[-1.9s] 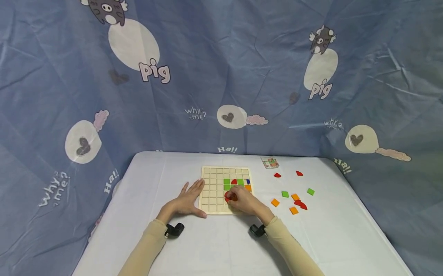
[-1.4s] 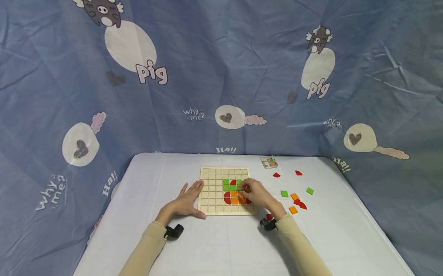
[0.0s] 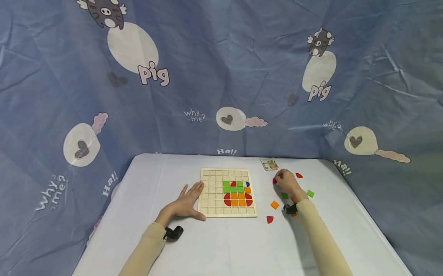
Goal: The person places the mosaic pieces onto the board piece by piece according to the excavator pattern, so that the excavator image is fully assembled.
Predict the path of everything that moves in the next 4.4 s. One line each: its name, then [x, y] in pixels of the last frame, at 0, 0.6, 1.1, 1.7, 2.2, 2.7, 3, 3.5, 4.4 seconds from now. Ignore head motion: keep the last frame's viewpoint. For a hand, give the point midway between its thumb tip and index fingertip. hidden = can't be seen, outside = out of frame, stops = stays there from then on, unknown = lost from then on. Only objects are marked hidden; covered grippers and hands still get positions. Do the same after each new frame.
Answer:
red quarter-circle mosaic piece: [275, 180] [270, 180] [244, 175] [227, 178] stops
right hand: [271, 178] [266, 181] [239, 176] [222, 179] stops

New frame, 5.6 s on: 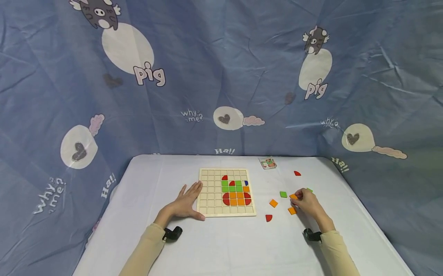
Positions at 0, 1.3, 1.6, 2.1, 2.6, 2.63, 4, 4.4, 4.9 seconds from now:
orange square mosaic piece: [293, 197] [240, 178] [232, 177] stops
red quarter-circle mosaic piece: [297, 173] [297, 173] [297, 173] [297, 173] [297, 173] [297, 173] [288, 173] [258, 171] [238, 176]
right hand: [289, 198] [235, 179] [227, 178] [226, 178] [242, 170] [246, 170] [282, 174] [251, 173] [232, 177]

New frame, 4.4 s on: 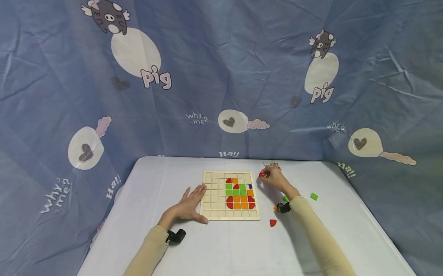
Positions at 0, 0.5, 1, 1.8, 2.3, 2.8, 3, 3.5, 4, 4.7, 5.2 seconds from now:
red quarter-circle mosaic piece: [262, 175] [242, 179] stops
orange square mosaic piece: [276, 209] [276, 209] [276, 209] [276, 209] [278, 207] [277, 207] [276, 206] [250, 193] [223, 186] stops
right hand: [256, 177] [236, 180] [235, 181] [247, 183] [271, 206] [274, 209] [273, 208] [247, 194] [220, 187] stops

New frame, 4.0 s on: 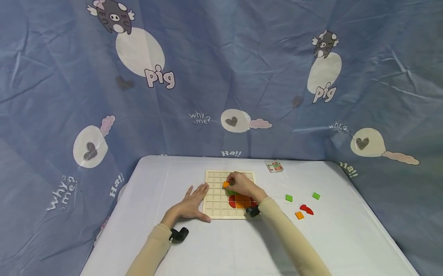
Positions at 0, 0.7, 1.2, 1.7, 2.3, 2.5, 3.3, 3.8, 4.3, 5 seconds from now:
green square mosaic piece: [289, 198] [289, 198] [289, 198] [289, 198] [289, 198] [289, 198] [244, 187] [220, 185] [216, 185] [216, 186]
right hand: [222, 186] [220, 186] [222, 185] [260, 192] [283, 198] [283, 199] [238, 188] [215, 186] [211, 185] [211, 186]

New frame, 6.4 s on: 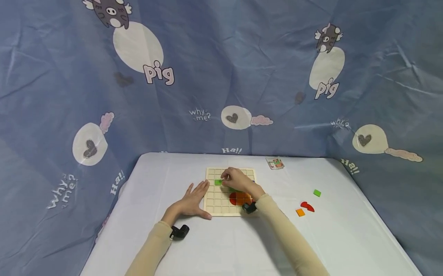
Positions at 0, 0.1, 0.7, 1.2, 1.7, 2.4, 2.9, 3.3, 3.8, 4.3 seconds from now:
red quarter-circle mosaic piece: [304, 205] [304, 205] [303, 203] [302, 202] [298, 192] [294, 191] [291, 193] [291, 193] [290, 193] [284, 192]
right hand: [217, 181] [224, 184] [284, 200] [296, 203] [288, 194] [285, 194] [285, 194] [288, 189] [285, 194] [279, 193]

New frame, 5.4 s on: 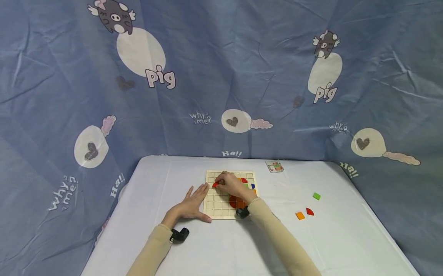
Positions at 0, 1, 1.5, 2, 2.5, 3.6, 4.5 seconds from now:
right hand: [211, 184] [207, 186] [206, 186] [206, 185] [231, 189] [304, 209] [310, 198]

